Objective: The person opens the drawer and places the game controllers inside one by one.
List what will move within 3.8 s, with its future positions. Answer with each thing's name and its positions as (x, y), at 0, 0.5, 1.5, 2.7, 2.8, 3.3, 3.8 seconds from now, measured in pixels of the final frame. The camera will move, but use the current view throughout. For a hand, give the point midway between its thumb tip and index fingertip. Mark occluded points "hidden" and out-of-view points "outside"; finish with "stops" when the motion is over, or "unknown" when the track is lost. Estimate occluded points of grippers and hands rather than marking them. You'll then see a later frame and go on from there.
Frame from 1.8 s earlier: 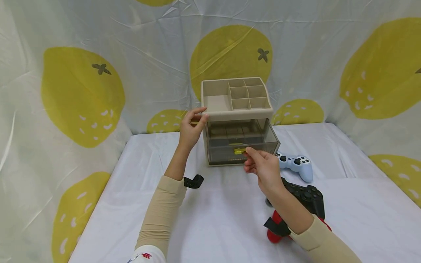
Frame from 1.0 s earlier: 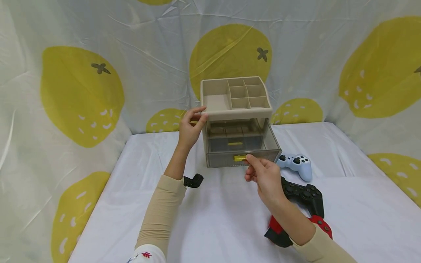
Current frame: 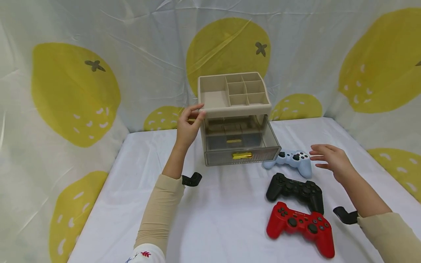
light blue game controller: (289, 159) (289, 159) (291, 158) (309, 153) (311, 152) (322, 148) hidden
right hand: (318, 146) (317, 151) (305, 159) (317, 151) (318, 149) (323, 144) (331, 134)

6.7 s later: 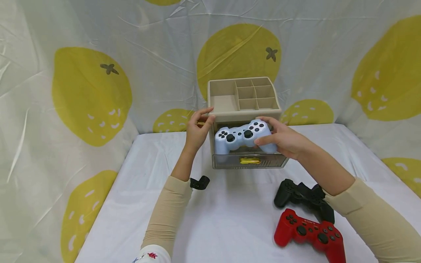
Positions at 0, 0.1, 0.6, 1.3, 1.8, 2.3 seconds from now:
right hand: (260, 130) (260, 130) (260, 133) (258, 127) (266, 124) (269, 142)

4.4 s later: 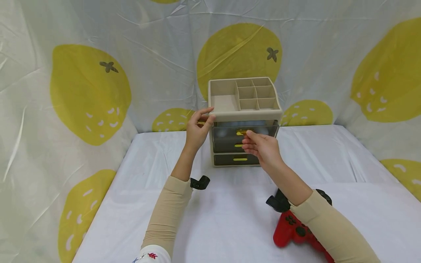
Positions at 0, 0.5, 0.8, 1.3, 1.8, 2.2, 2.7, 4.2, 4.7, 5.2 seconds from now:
smoky translucent drawer with gold handle: (241, 146) (241, 146) (241, 146) (241, 146) (241, 146) (242, 145) (242, 146) (245, 165) (247, 171) (248, 176)
right hand: (249, 134) (249, 131) (249, 129) (250, 132) (252, 145) (251, 143) (251, 144) (256, 164) (258, 171) (260, 177)

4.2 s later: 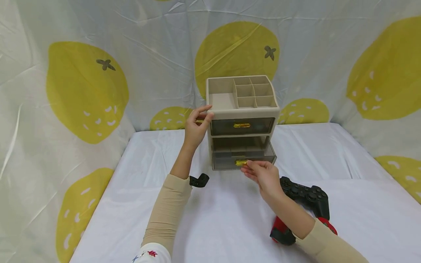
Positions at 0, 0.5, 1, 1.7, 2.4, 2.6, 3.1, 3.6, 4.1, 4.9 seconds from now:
smoky translucent drawer with gold handle: (243, 162) (245, 169) (246, 174) stops
right hand: (254, 161) (256, 168) (258, 174) (278, 175) (332, 180) (337, 183) (327, 190) (324, 193) (321, 196) (322, 186)

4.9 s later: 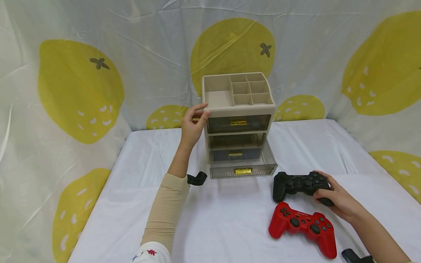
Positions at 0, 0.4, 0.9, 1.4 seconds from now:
black game controller: (301, 183) (307, 176) (318, 165) (304, 153)
right hand: (318, 182) (327, 175) (340, 166) (322, 154)

